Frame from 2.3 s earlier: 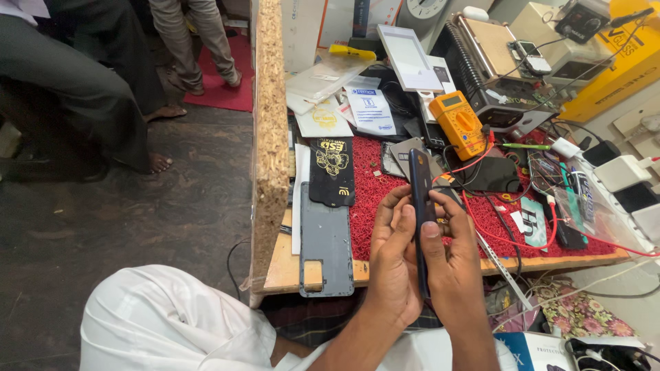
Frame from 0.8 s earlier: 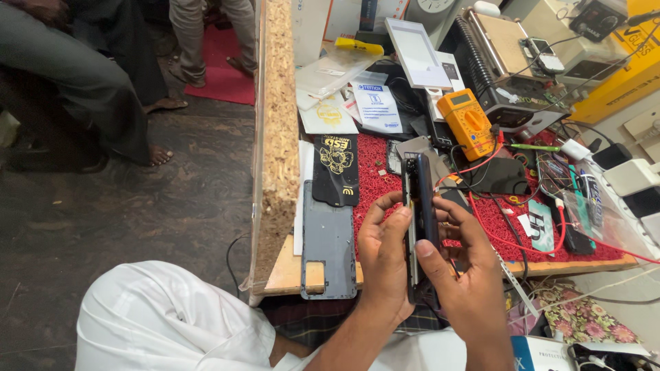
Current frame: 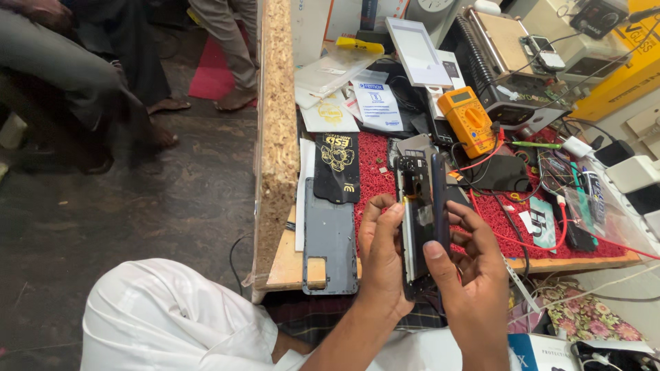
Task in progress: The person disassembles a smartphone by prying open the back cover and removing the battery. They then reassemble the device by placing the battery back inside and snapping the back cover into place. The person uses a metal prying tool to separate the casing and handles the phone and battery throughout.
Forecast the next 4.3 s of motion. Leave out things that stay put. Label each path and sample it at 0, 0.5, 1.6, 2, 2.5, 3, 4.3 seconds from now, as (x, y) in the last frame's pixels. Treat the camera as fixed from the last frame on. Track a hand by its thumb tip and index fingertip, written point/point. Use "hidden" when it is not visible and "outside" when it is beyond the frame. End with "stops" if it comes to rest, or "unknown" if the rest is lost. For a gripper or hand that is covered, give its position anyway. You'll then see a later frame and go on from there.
dark blue smartphone: (424, 221) (430, 227) (436, 221) (443, 220) (435, 219) (434, 219) (432, 226)
left hand: (395, 206)/(395, 204) (402, 208)/(401, 219) (413, 210)/(418, 200) (424, 213)/(431, 194) (416, 209)/(427, 190) (413, 208)/(425, 188) (414, 206)/(426, 174)
right hand: (429, 246)/(449, 206) (421, 249)/(449, 212) (419, 245)/(448, 207) (425, 246)/(453, 196) (418, 244)/(447, 192) (423, 241)/(444, 193) (448, 236)/(446, 196)

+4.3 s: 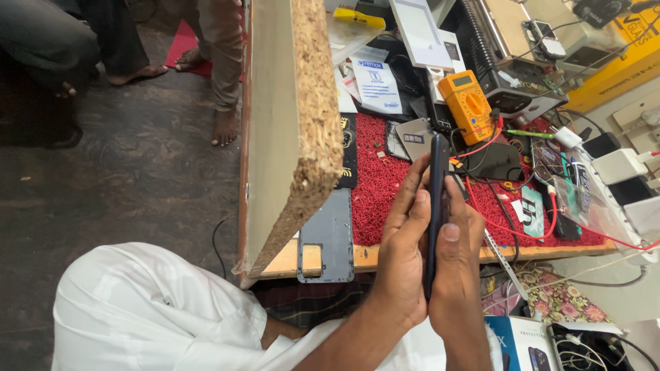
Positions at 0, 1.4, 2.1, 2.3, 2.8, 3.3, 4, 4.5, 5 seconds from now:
dark blue smartphone: (436, 214) (457, 244) (436, 303) (431, 304) (440, 303) (413, 235) (403, 212) (399, 224) (401, 239)
left hand: (420, 194)/(431, 161) (491, 235)/(443, 183) (465, 237)/(469, 245) (455, 239)/(453, 242) (435, 229)/(453, 233) (390, 188)/(398, 178) (379, 187)/(381, 185) (383, 195)/(389, 195) (382, 220)/(384, 217)
right hand: (453, 226)/(450, 184) (481, 258)/(453, 234) (472, 312)/(391, 290) (469, 310)/(385, 295) (475, 305)/(394, 287) (434, 247)/(419, 232) (410, 236)/(427, 186) (397, 258)/(417, 193) (401, 271)/(416, 208)

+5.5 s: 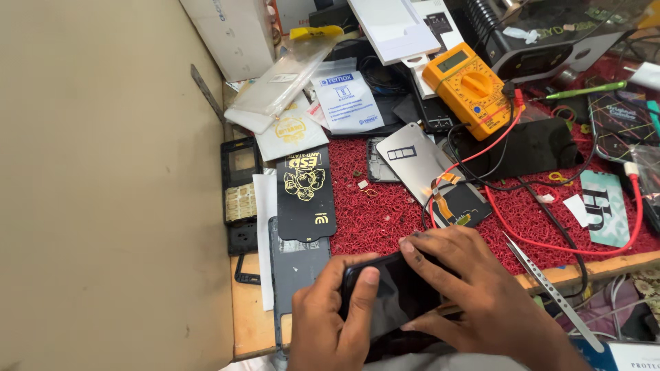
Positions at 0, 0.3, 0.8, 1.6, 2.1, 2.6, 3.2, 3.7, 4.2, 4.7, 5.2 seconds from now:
dark blue smartphone: (400, 292) (397, 314) (402, 321) (414, 364) (425, 325) (470, 287) (420, 283) (383, 266) (375, 263) (406, 282) (427, 288)
left hand: (370, 277)/(371, 264) (377, 309)/(369, 290) (334, 306)/(339, 291) (337, 349)/(351, 325) (351, 319)/(360, 302) (405, 315)/(393, 258) (419, 291)/(417, 275) (377, 268)/(376, 253) (326, 269)/(325, 243) (398, 298)/(391, 271) (421, 304)/(419, 286)
right hand: (408, 328)/(404, 248) (398, 336)/(403, 268) (505, 345)/(473, 346) outside/(502, 339) (504, 350)/(490, 340) (491, 323)/(501, 301) (450, 303)/(438, 263) (415, 299)/(409, 258) (442, 286)/(441, 256) (459, 308)/(454, 275) (454, 308)/(452, 282)

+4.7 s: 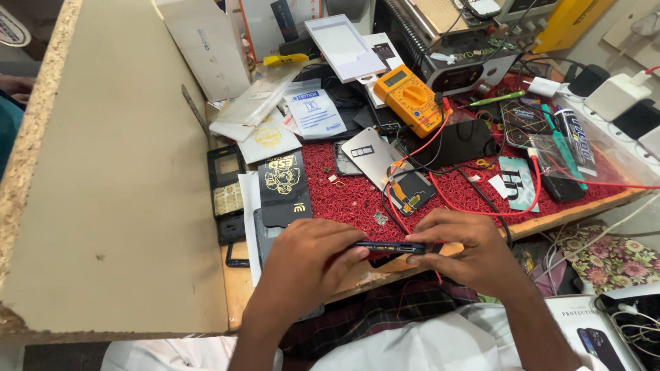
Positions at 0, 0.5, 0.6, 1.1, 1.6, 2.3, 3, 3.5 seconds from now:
dark blue smartphone: (371, 247) (387, 251) (387, 250) (388, 239) (374, 241) (367, 235) (369, 240) (397, 251)
left hand: (364, 256)/(358, 238) (383, 260)/(381, 248) (382, 260)/(380, 248) (385, 250)/(377, 236) (373, 258)/(355, 237) (359, 243)/(355, 228) (356, 248)/(352, 234) (392, 265)/(389, 236)
right hand: (414, 266)/(409, 240) (411, 266)/(407, 245) (410, 266)/(408, 245) (417, 253)/(410, 179) (405, 255)/(400, 227) (393, 247)/(388, 225) (389, 253)/(386, 230) (417, 257)/(409, 233)

